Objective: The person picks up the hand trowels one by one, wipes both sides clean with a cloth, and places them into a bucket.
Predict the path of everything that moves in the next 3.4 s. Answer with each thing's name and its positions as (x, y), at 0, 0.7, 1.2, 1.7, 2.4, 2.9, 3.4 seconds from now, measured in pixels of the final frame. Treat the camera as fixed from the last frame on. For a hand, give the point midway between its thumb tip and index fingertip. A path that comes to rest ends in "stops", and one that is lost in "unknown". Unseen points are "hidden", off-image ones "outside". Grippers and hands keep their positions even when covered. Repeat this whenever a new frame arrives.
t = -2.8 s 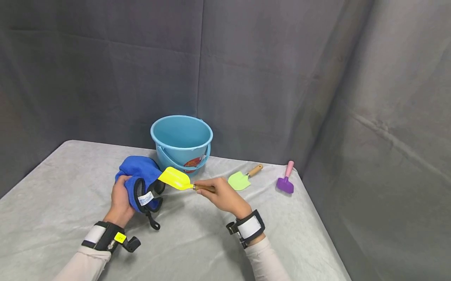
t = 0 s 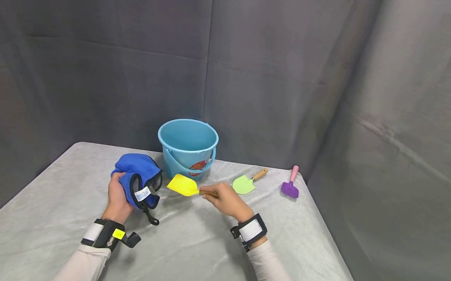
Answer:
blue cloth with black trim: (137, 179) (168, 201) (173, 201) (166, 197) (158, 193) hidden hidden
yellow trowel with wooden handle: (192, 190) (187, 187) (179, 191) (180, 193) (183, 194) (187, 194) hidden
left hand: (137, 168) (167, 183) (171, 185) unknown
right hand: (203, 190) (198, 188) (192, 194) (192, 196) (193, 196) (199, 196) unknown

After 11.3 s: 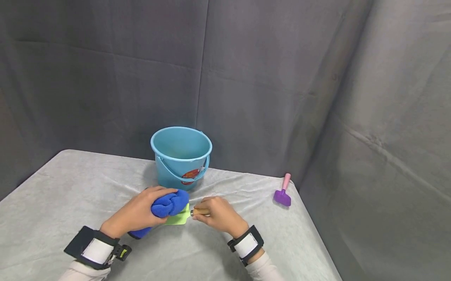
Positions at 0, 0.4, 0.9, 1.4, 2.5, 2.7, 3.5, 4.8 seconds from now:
blue cloth with black trim: (165, 207) (178, 210) (178, 212) (178, 213) (161, 207) (157, 207) (157, 202) (174, 211)
light green trowel with wooden handle: (187, 213) (192, 212) (199, 211) (199, 209) (194, 204) (193, 205) (191, 206) (196, 208)
left hand: (177, 201) (190, 209) (190, 210) (189, 211) (170, 205) (165, 203) (167, 195) (185, 212)
right hand: (195, 212) (195, 210) (194, 210) (195, 208) (203, 204) (203, 204) (201, 205) (194, 207)

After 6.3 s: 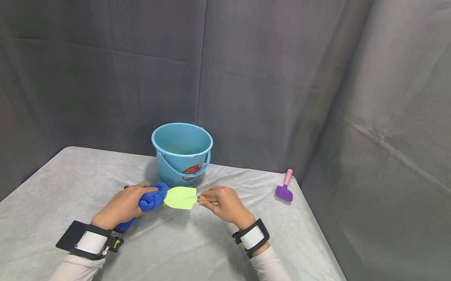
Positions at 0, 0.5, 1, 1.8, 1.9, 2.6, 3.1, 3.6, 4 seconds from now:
blue cloth with black trim: (148, 201) (144, 192) (164, 199) (178, 210) (178, 209) (174, 207) (162, 202) (145, 199) (151, 194)
light green trowel with wooden handle: (191, 198) (188, 201) (186, 205) (199, 205) (199, 205) (196, 202) (191, 199) (192, 193) (196, 183)
left hand: (158, 196) (155, 185) (174, 194) (189, 207) (189, 207) (182, 206) (171, 200) (154, 193) (163, 185)
right hand: (202, 198) (200, 200) (196, 202) (194, 204) (194, 204) (196, 201) (200, 198) (204, 193) (208, 185)

